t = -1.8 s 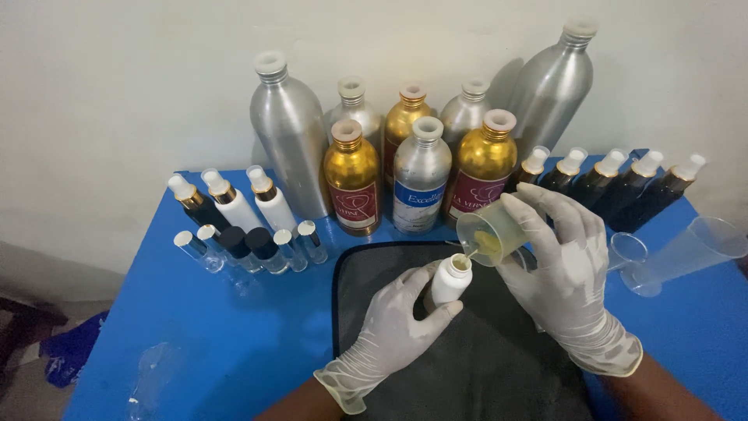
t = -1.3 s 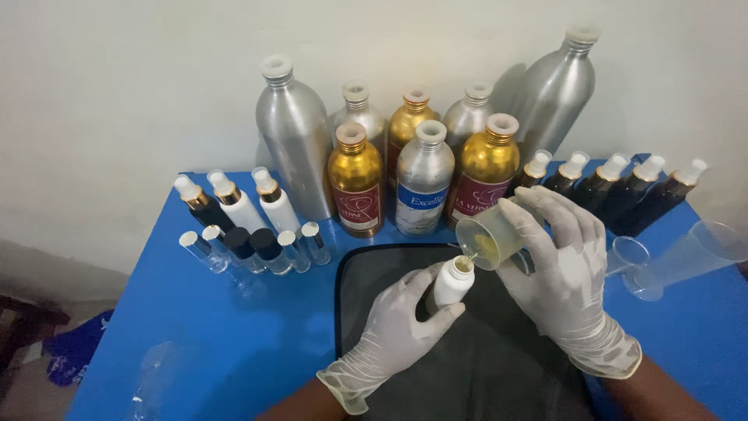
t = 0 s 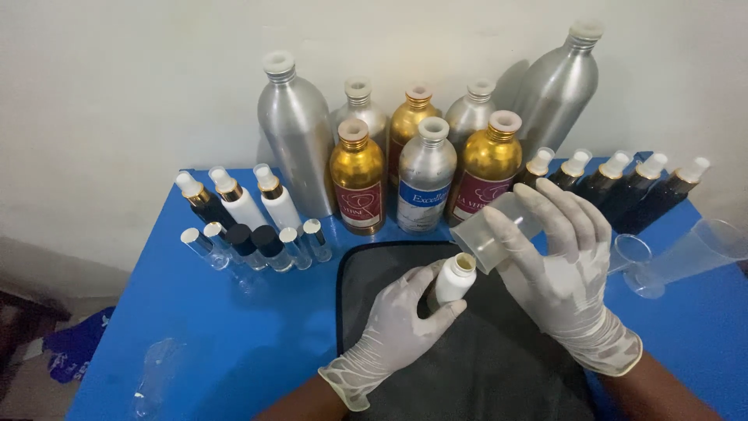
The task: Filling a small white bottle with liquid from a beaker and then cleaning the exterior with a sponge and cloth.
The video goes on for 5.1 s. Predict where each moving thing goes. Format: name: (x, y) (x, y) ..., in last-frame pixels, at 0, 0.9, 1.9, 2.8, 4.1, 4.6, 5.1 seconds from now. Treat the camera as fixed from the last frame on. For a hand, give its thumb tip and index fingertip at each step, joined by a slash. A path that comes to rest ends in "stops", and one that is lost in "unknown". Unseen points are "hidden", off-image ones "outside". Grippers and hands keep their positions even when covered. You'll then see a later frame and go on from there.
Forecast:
small white bottle: (453, 282) (451, 282) (453, 284) (441, 276) (433, 272) (429, 264) (419, 259)
clear plastic beaker: (497, 230) (497, 235) (499, 234) (660, 279) (682, 303) stops
gold spray pump with tube: hidden hidden hidden (544, 309) (540, 299) (590, 238) (581, 219)
left hand: (463, 306)/(447, 264) (461, 306)/(448, 263) (462, 307)/(446, 268) (453, 299)/(434, 261) (446, 294)/(426, 259) (442, 288)/(421, 253) (432, 281)/(410, 249)
right hand: (492, 242)/(488, 208) (494, 239)/(485, 219) (485, 246)/(494, 215) (628, 308)/(669, 263) (524, 314)/(555, 282) (571, 255)/(601, 217) (555, 229)/(589, 202)

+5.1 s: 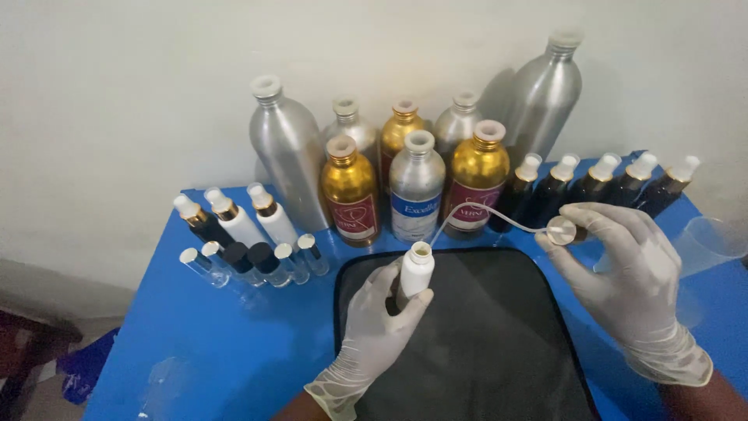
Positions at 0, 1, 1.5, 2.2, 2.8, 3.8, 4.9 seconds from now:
small white bottle: (415, 274) (429, 285) (429, 286) (434, 297) (434, 298) (434, 301) (430, 295)
gold spray pump with tube: (565, 232) (511, 254) (448, 262) (442, 276) (443, 282) (449, 274) (440, 263)
left hand: (428, 295)/(407, 263) (439, 306)/(421, 265) (439, 308)/(423, 266) (447, 317)/(430, 281) (446, 317)/(429, 280) (449, 318)/(435, 280) (445, 314)/(426, 277)
right hand: (543, 241)/(573, 214) (502, 280)/(488, 232) (461, 279)/(439, 246) (445, 290)/(432, 265) (452, 304)/(431, 285) (434, 290)/(428, 251) (437, 277)/(427, 242)

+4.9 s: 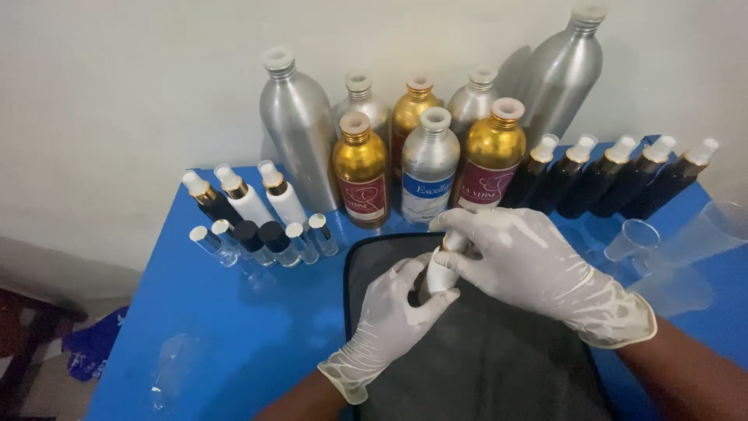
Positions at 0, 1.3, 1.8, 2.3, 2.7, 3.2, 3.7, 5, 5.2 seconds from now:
small white bottle: (439, 276) (422, 284) (418, 279) (423, 287) (416, 283) (415, 285) (423, 293) (409, 288) (411, 298)
gold spray pump with tube: (453, 242) (417, 232) (415, 228) (423, 233) (417, 233) (414, 236) (427, 234) (410, 239) (416, 239)
dark grey cloth with yellow underside: (469, 338) (466, 334) (468, 334) (458, 351) (452, 356) (447, 363) (456, 350) (441, 372) (450, 351)
left hand: (455, 295)/(435, 258) (414, 258)/(415, 240) (407, 253)/(418, 237) (403, 256)/(426, 240) (396, 258)/(416, 242) (396, 251)/(420, 244) (414, 273)/(428, 244) (389, 249)/(420, 254) (392, 251)/(426, 248)
right hand: (449, 256)/(439, 221) (533, 248)/(534, 247) (493, 261)/(503, 266) (436, 309)/(421, 271) (431, 319)/(411, 290) (433, 337)/(409, 308) (428, 294)/(424, 253) (415, 353)/(402, 327) (425, 303)/(415, 270)

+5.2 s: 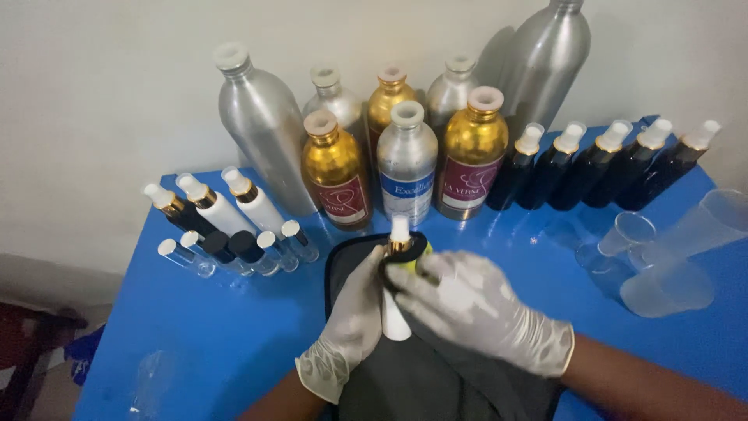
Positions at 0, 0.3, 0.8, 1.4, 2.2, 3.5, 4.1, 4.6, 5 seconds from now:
small white bottle: (396, 298) (398, 297) (401, 295) (399, 298) (404, 295) (407, 289) (414, 275) stops
gold spray pump with tube: (400, 236) (402, 236) (399, 241) (402, 244) (404, 238) (409, 239) (422, 219) stops
dark grey cloth with yellow underside: (434, 355) (434, 357) (429, 362) (433, 359) (434, 356) (436, 374) (448, 350) (442, 357) (435, 364)
left hand: (375, 250)/(411, 245) (380, 255)/(408, 243) (376, 255)/(407, 248) (377, 253)/(404, 248) (379, 255)/(407, 247) (387, 253)/(410, 243) (398, 234)/(426, 231) (397, 232)/(423, 240) (398, 234)/(424, 239)
right hand: (406, 306)/(394, 273) (409, 296)/(399, 266) (412, 317)/(398, 289) (413, 307)/(398, 276) (416, 300)/(402, 268) (423, 335)/(406, 318) (424, 282)/(418, 256) (424, 322)/(412, 304) (423, 330)/(408, 313)

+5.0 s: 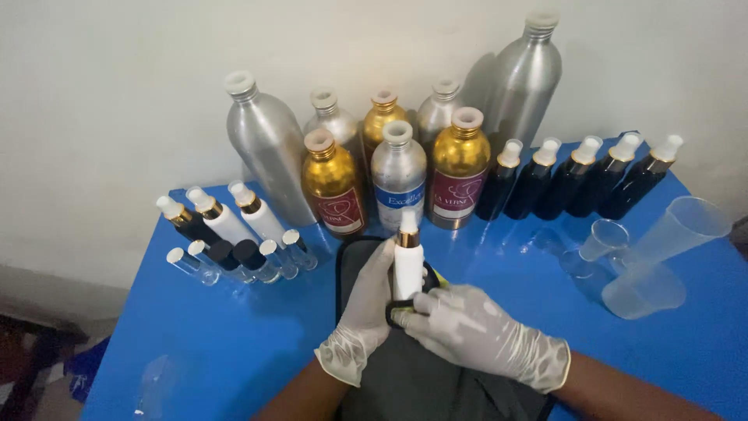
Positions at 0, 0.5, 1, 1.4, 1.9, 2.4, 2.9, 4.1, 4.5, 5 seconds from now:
small white bottle: (407, 281) (411, 288) stops
dark grey cloth with yellow underside: (427, 366) (437, 357) (436, 357) (436, 362) (436, 367) (439, 351) (432, 374) (440, 353) (442, 350) (439, 357)
right hand: (414, 334)/(399, 318) (418, 296)/(411, 279) (419, 301)/(408, 281) (418, 311)/(408, 300) (427, 335)/(417, 322) (429, 283)/(421, 263) (420, 351)/(403, 335) (423, 298)/(423, 288) (434, 290)/(423, 268) (420, 313)/(418, 304)

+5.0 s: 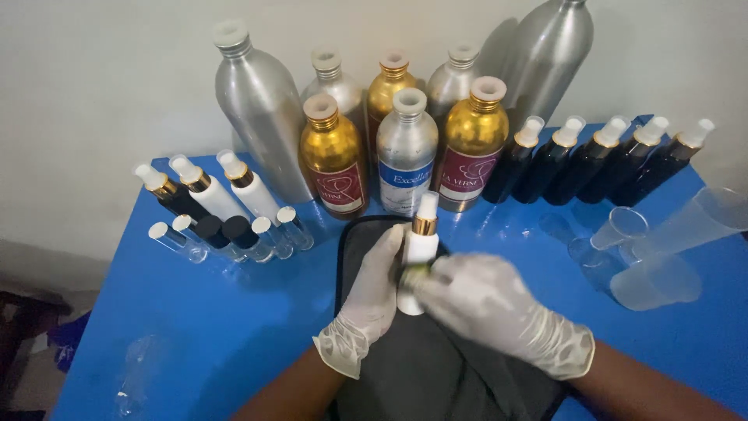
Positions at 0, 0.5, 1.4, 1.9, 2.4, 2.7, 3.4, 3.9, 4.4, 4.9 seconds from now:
dark grey cloth with yellow underside: (439, 344) (435, 354) (447, 343) (432, 357) (443, 341) (442, 341) (435, 350) (442, 343) (431, 360) (431, 360)
right hand: (421, 298)/(420, 288) (422, 320)/(412, 308) (432, 285)/(421, 260) (419, 334)/(404, 319) (430, 279)/(422, 259) (428, 285)/(427, 275) (422, 307)/(411, 291) (429, 281)/(426, 257) (420, 333)/(404, 315) (417, 331)/(405, 315)

